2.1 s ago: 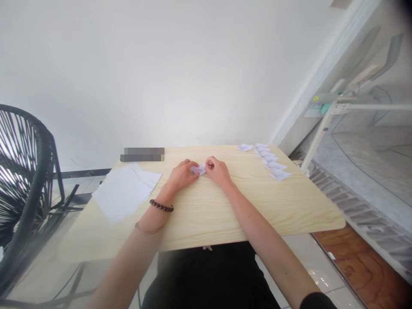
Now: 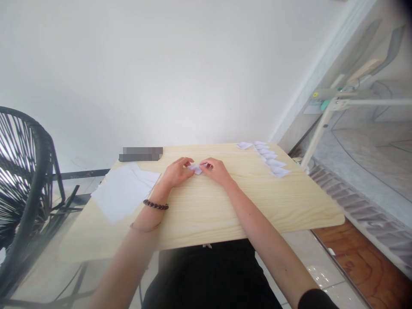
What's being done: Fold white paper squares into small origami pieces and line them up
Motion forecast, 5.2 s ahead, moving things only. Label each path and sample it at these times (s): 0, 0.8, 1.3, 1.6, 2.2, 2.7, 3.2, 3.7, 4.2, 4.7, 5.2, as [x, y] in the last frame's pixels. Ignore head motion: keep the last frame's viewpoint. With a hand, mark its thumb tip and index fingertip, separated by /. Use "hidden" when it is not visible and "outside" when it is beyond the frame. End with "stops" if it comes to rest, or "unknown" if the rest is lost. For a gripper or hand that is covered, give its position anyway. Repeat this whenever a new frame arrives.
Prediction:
right hand: [202, 167]/[200, 166] [200, 173]/[198, 169] [200, 171]/[199, 170] [200, 172]/[199, 170] [200, 171]/[198, 170] [200, 171]/[198, 170] [205, 164]/[204, 164] [209, 160]/[207, 161] [208, 161]/[207, 163] [205, 164]/[204, 165] [209, 160]/[207, 161]

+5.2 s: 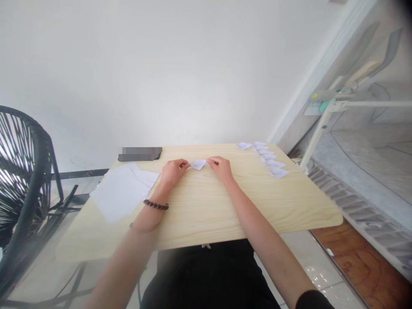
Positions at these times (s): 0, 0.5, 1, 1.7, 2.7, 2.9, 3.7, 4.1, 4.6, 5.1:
small folded white origami piece: [198, 164] [199, 165] [198, 166] [197, 168] [199, 165] [199, 165] [238, 151] [246, 152] stops
left hand: [189, 165]/[189, 165] [190, 167]/[190, 167] [188, 166]/[188, 166] [190, 168]/[190, 168] [191, 167]/[190, 167] [191, 167]/[190, 168] [197, 171]/[198, 168] stops
right hand: [209, 161]/[206, 161] [209, 161]/[207, 162] [208, 164]/[205, 163] [207, 165]/[205, 166] [209, 161]/[206, 163] [209, 161]/[207, 163] [248, 148]/[248, 148] [256, 149]/[256, 149] [257, 148]/[257, 150] [252, 150]/[254, 148]

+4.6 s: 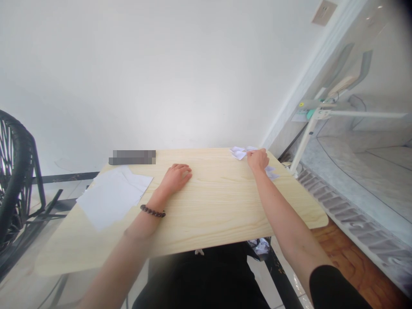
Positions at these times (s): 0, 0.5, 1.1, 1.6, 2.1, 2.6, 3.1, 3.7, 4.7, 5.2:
stack of white paper sheets: [111, 197] [111, 197] [111, 197] [111, 197] [111, 197] [111, 197] [124, 192] [129, 190] [120, 191] [120, 191]
left hand: [191, 175]/[192, 171] [191, 175]/[192, 171] [191, 175]/[192, 172] [187, 174]/[186, 168] [172, 177]/[171, 168] [142, 196]/[139, 178] [150, 185]/[140, 175] [145, 187]/[134, 173] [146, 188]/[144, 177] [145, 188]/[148, 175]
right hand: [250, 153]/[250, 154] [245, 154]/[247, 153] [213, 162]/[211, 159] [200, 167]/[198, 164] [200, 169]/[198, 167] stops

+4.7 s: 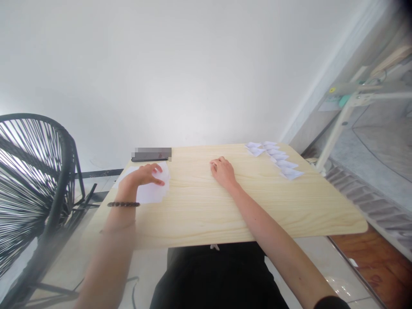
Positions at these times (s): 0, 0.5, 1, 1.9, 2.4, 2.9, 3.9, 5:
white paper sheet: [153, 186] [153, 187] [157, 184] [165, 179] [195, 182] [200, 171] [205, 167] [205, 171]
right hand: [213, 166]/[211, 164] [213, 166]/[211, 164] [214, 166]/[211, 164] [214, 166]/[211, 164] [223, 161]/[220, 158] [221, 157]/[217, 163] [216, 164]/[216, 169] [217, 169]/[213, 166]

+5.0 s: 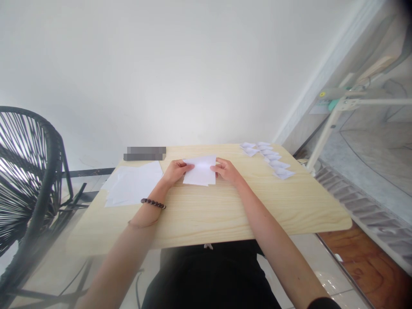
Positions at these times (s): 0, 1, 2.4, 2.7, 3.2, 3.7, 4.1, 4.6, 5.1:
right hand: [212, 169]/[208, 165] [215, 161]/[208, 159] [210, 165]/[208, 162] [211, 165]/[208, 162] [211, 166]/[209, 161] [209, 170]/[209, 156] [210, 164]/[209, 164] [209, 166]/[208, 165] [208, 167]/[207, 165]

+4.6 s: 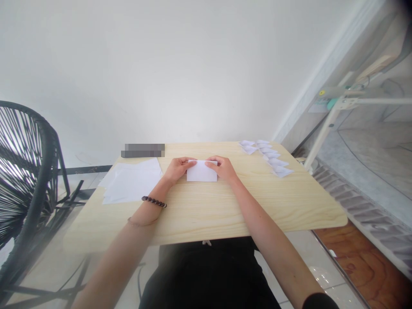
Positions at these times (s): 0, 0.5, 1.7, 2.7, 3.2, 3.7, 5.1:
right hand: [207, 164]/[207, 162] [207, 164]/[206, 162] [208, 167]/[208, 168] [211, 161]/[208, 163] [205, 165]/[203, 166] [207, 165]/[204, 168] [209, 169]/[208, 172]

